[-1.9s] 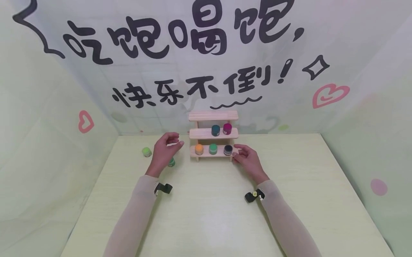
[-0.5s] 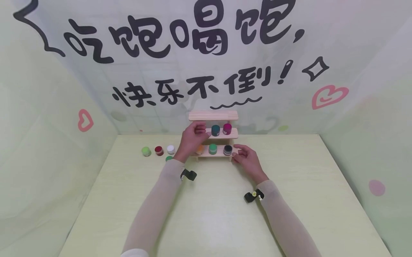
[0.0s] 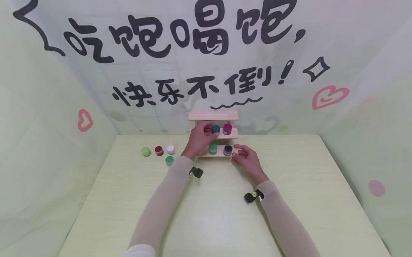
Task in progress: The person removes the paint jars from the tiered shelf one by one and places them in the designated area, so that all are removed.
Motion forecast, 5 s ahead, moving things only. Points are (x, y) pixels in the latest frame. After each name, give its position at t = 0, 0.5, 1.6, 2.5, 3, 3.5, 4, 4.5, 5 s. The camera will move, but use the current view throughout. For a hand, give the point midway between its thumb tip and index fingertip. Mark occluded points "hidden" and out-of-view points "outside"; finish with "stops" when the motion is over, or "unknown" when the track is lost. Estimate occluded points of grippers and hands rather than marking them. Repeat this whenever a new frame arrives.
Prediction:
dark teal paint jar: (216, 130) (216, 130) (202, 136) (180, 143) (167, 149) (158, 156) (156, 162) stops
left hand: (216, 128) (217, 129) (203, 136) (181, 142) (168, 148) (160, 154) (157, 160) (156, 159) (156, 151)

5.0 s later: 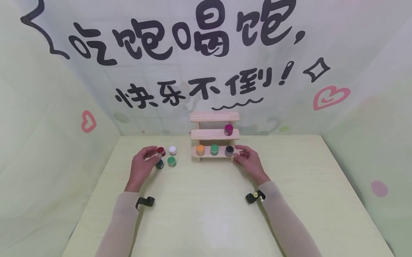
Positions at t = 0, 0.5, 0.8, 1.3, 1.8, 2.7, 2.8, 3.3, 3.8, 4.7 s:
magenta paint jar: (229, 130) (229, 130) (229, 130) (229, 130) (229, 130) (229, 129) (229, 129) (228, 130) (221, 131) (194, 136)
left hand: (158, 152) (167, 143) (176, 137) (192, 132) (208, 129) (230, 128) (231, 128) (231, 129) (225, 129) (197, 135)

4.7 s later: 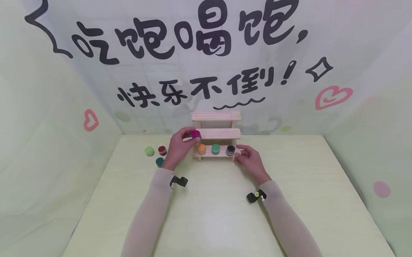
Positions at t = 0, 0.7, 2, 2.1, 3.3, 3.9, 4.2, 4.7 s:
magenta paint jar: (196, 135) (177, 140) (147, 158) (147, 159) (148, 164) stops
left hand: (198, 134) (178, 138) (148, 156) (147, 157) (144, 155) (154, 149) (162, 147) (179, 143)

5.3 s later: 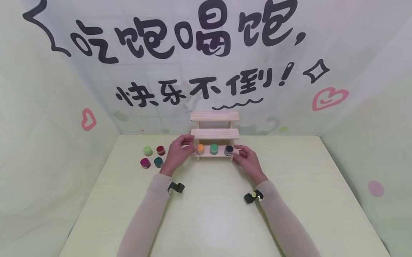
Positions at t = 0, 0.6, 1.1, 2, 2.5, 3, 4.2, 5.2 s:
orange paint jar: (200, 149) (200, 149) (200, 149) (192, 149) (187, 153) (178, 158) (169, 172) (169, 172)
left hand: (195, 142) (200, 146) (202, 147) (195, 148) (189, 152) (180, 158) (170, 172) (170, 162)

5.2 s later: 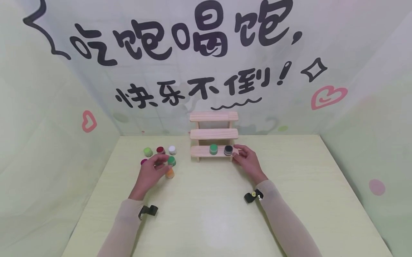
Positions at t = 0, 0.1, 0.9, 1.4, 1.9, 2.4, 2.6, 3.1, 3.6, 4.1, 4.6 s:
green paint jar: (214, 149) (214, 149) (214, 149) (214, 149) (214, 149) (213, 149) (214, 149) (211, 149) (203, 151) (192, 152) (182, 154)
left hand: (170, 163) (171, 162) (190, 150) (199, 146) (210, 146) (215, 147) (216, 148) (214, 148) (206, 149) (195, 151) (184, 153)

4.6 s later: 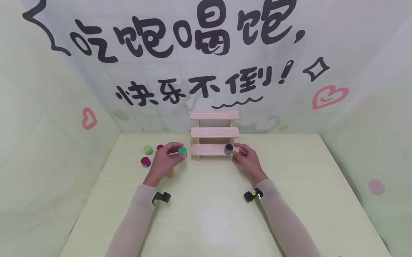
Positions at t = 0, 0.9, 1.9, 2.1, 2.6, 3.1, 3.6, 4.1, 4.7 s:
green paint jar: (182, 152) (162, 159) (155, 173) stops
left hand: (185, 151) (165, 158) (156, 172) (156, 171) (155, 165) (163, 157) (177, 149) (192, 142) (214, 144)

